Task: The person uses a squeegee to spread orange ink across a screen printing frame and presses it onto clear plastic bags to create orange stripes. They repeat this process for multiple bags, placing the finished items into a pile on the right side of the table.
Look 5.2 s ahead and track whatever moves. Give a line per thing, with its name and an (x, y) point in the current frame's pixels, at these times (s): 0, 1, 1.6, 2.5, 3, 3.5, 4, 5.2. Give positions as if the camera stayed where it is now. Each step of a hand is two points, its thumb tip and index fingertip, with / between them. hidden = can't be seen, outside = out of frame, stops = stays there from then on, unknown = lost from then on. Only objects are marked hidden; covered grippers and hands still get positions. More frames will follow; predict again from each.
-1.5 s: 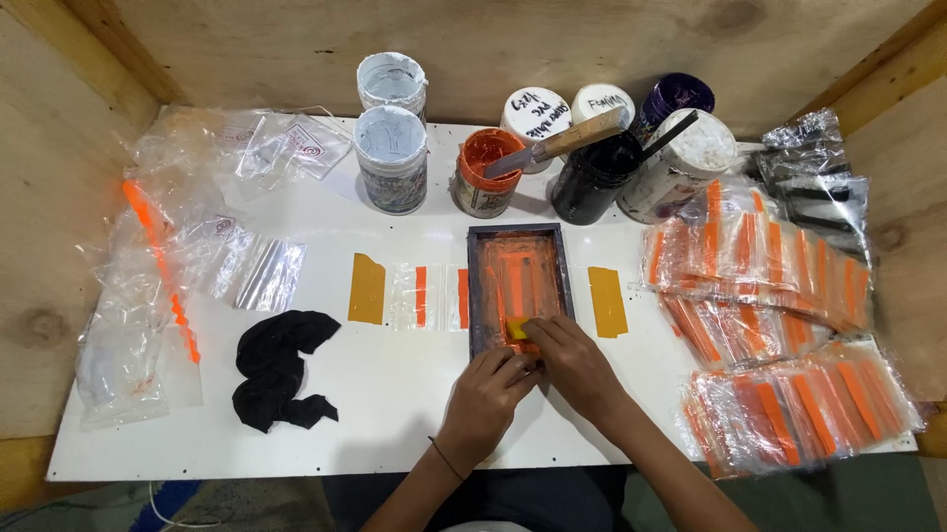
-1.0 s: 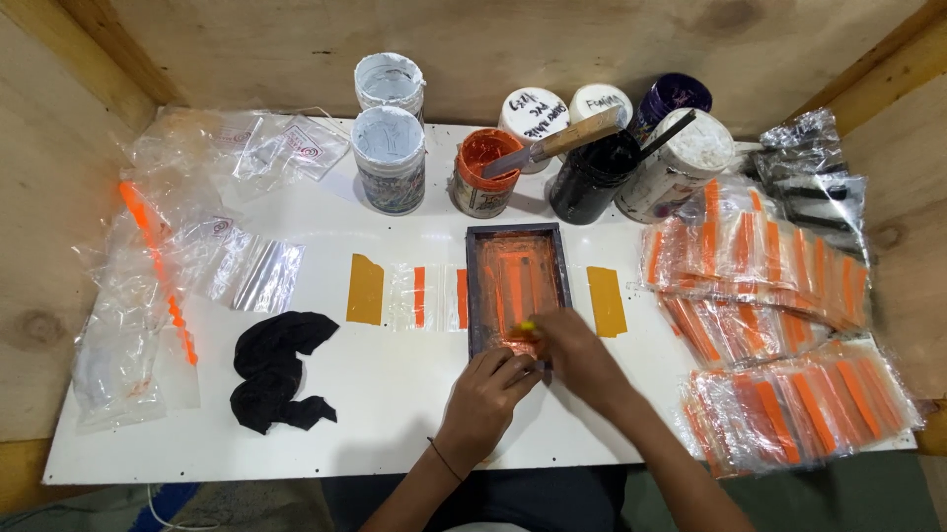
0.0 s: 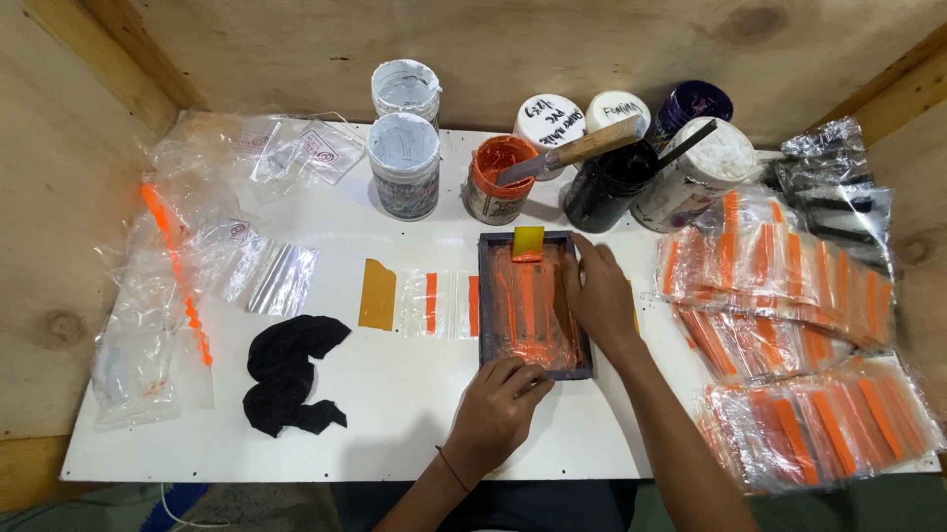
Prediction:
screen printing frame: (533, 306) (533, 306) (535, 306) (538, 304) (537, 304) (537, 303) (537, 303) (555, 300)
left hand: (533, 386)/(550, 381) (410, 295)/(415, 276) stops
right hand: (570, 257)/(572, 234) (566, 274)/(575, 260) (570, 275)/(577, 258) (572, 273)/(577, 256) (573, 272)/(579, 258) (574, 272)/(577, 257) (573, 274)/(577, 259) (592, 271)/(595, 257)

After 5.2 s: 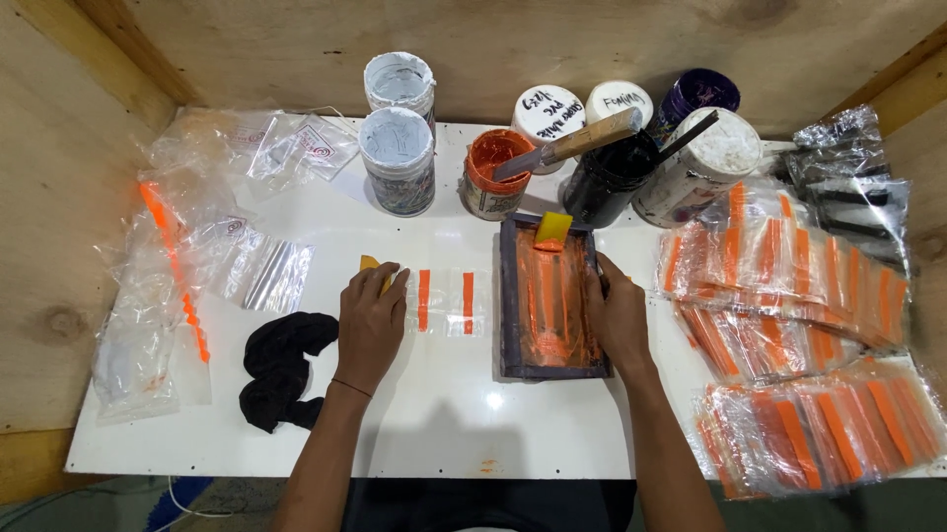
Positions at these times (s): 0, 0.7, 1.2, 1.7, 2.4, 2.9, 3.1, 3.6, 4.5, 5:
yellow squeegee: (552, 231) (552, 231) (552, 231) (552, 231) (552, 231) (552, 231) (552, 231) (590, 250) (584, 275) (582, 282)
screen printing frame: (552, 297) (540, 325) (530, 400) (587, 311) (584, 307) stops
orange-striped plastic bag strip: (476, 303) (470, 302) (493, 292) (495, 303) stops
left hand: (402, 292)/(408, 273) (403, 291)/(406, 271) (403, 297)/(408, 278) (405, 294)/(408, 276) (405, 294)/(408, 275) (405, 293)/(408, 274) (405, 292)/(409, 272) (413, 295)/(421, 277) (564, 380)/(585, 374) (563, 376)/(582, 374)
right hand: (589, 268)/(593, 253) (584, 297)/(596, 278) (572, 360)/(579, 332) (625, 279)/(632, 267) (624, 278)/(628, 262) (629, 271)/(640, 265) (639, 268)/(643, 255) (593, 252)/(585, 233) (581, 269)/(582, 266) (589, 281)/(579, 272)

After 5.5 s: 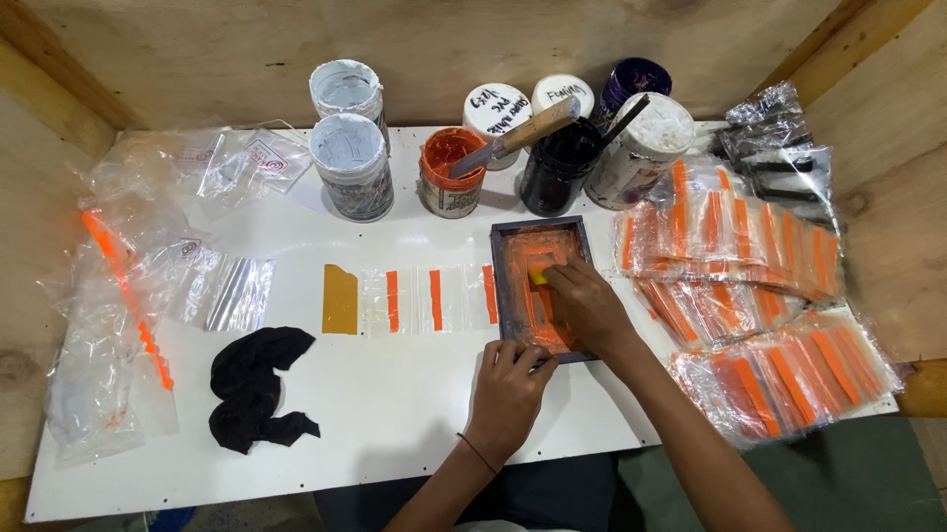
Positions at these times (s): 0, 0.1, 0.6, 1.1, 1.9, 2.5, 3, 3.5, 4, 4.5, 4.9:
yellow squeegee: (539, 276) (539, 282) (544, 310) (549, 335) (537, 245) (539, 290) (547, 324) (547, 246) (539, 236) (544, 228) (544, 228)
left hand: (538, 359)/(552, 356) (538, 362)/(551, 356) (543, 364)/(553, 355) (544, 365)/(554, 353) (534, 365)/(552, 356) (539, 365)/(553, 355) (544, 365)/(554, 355) (534, 364)/(553, 358) (532, 367)/(554, 356) (532, 367)/(552, 358) (428, 296)/(436, 296)
right hand: (555, 298)/(541, 274) (560, 299)/(543, 283) (565, 327)/(550, 307) (570, 351)/(555, 330) (554, 253)/(537, 247) (560, 304)/(546, 296) (566, 338)/(549, 326) (566, 261)/(548, 245) (550, 236)/(549, 206) (585, 249)/(590, 229) (580, 255)/(589, 238)

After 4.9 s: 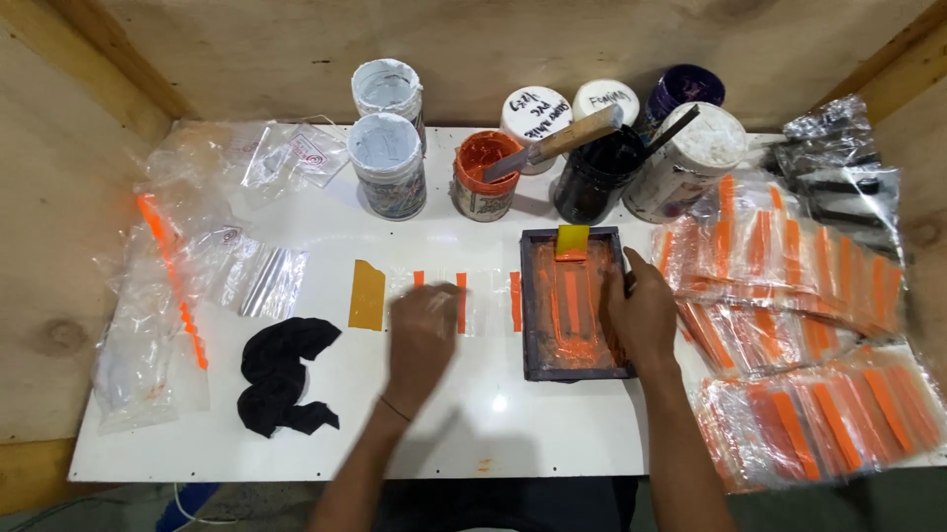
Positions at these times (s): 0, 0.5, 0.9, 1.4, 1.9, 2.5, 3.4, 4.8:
screen printing frame: (576, 304) (577, 304) (577, 305) (580, 303) (583, 301) (585, 301) (534, 368) (500, 408)
orange-striped plastic bag strip: (488, 303) (488, 303) (489, 304) (490, 304) (492, 301) (494, 302) (470, 296) (489, 302)
left hand: (454, 299)/(462, 300) (398, 283)/(399, 269) (398, 284)/(398, 269) (397, 284)/(399, 269) (399, 284)/(400, 268) (399, 285)/(400, 268) (398, 284)/(399, 269) (397, 283)/(400, 277)
right hand: (614, 268)/(625, 250) (613, 273)/(623, 255) (614, 275)/(623, 259) (618, 276)/(625, 259) (620, 274)/(626, 257) (621, 274)/(626, 258) (532, 305)/(524, 305) (588, 283)/(586, 273)

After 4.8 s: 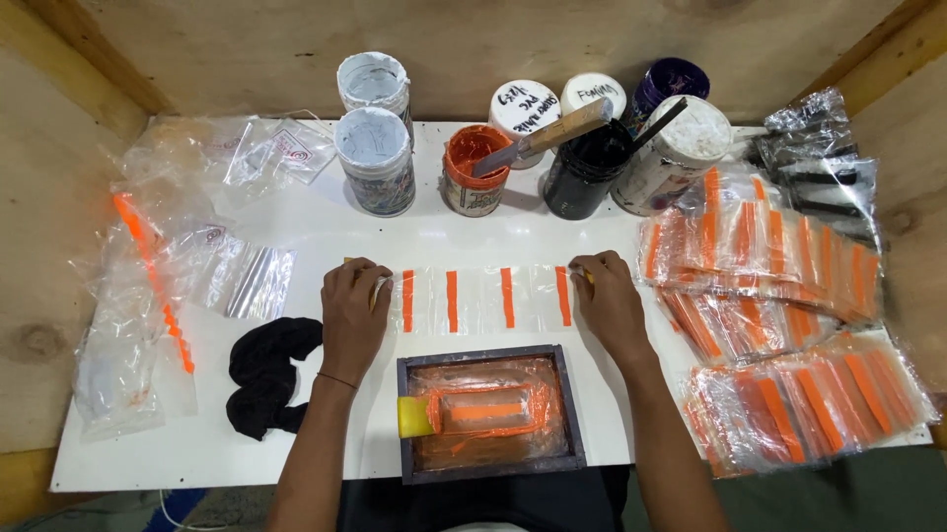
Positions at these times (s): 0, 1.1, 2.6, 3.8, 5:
orange-striped plastic bag strip: (479, 299) (518, 279) (859, 409) (843, 405) (853, 485)
left hand: (386, 282)/(388, 275) (386, 273)/(395, 257) (773, 437)/(779, 404) (769, 430)/(770, 408) (382, 253)/(390, 240)
right hand: (577, 277)/(575, 268) (626, 255)/(627, 245) outside/(945, 374) (939, 363)/(920, 382) (496, 301)/(487, 287)

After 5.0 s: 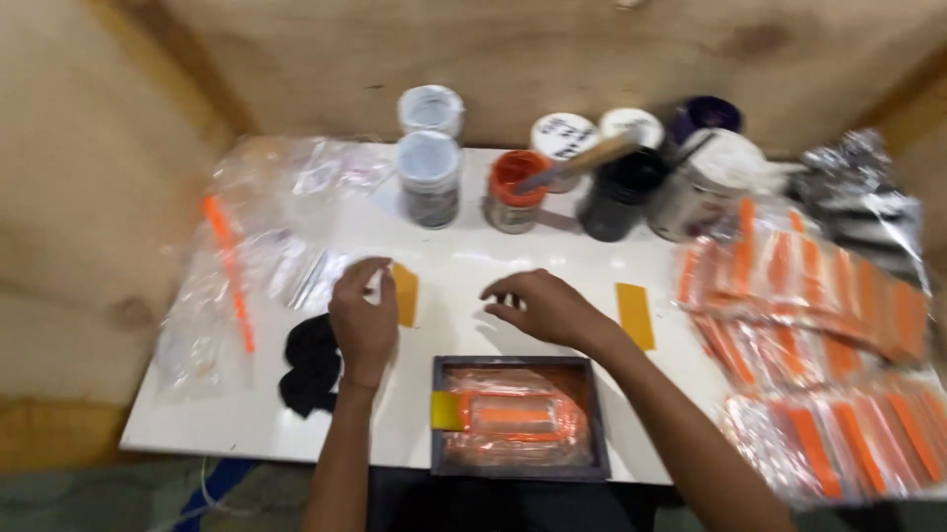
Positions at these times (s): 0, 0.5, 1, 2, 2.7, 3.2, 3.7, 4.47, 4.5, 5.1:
clear plastic bag strip: hidden (295, 276) (295, 276) (279, 291) (278, 296) (297, 292) (325, 297) (365, 288) (365, 287) (406, 289)
left hand: (386, 275)/(391, 262) (300, 278)/(297, 267) (281, 294)/(279, 287) (312, 292)/(280, 289) (219, 308)/(183, 303) (297, 291)/(295, 276) (315, 294)/(302, 279) stops
right hand: (492, 307)/(483, 296) (349, 277)/(345, 252) (329, 292)/(325, 271) (303, 272)/(317, 289) (338, 249)/(333, 271) (341, 263)/(336, 272) (384, 278)/(387, 273) (454, 285)/(452, 273) (457, 286)/(455, 273) (513, 293)/(510, 277)

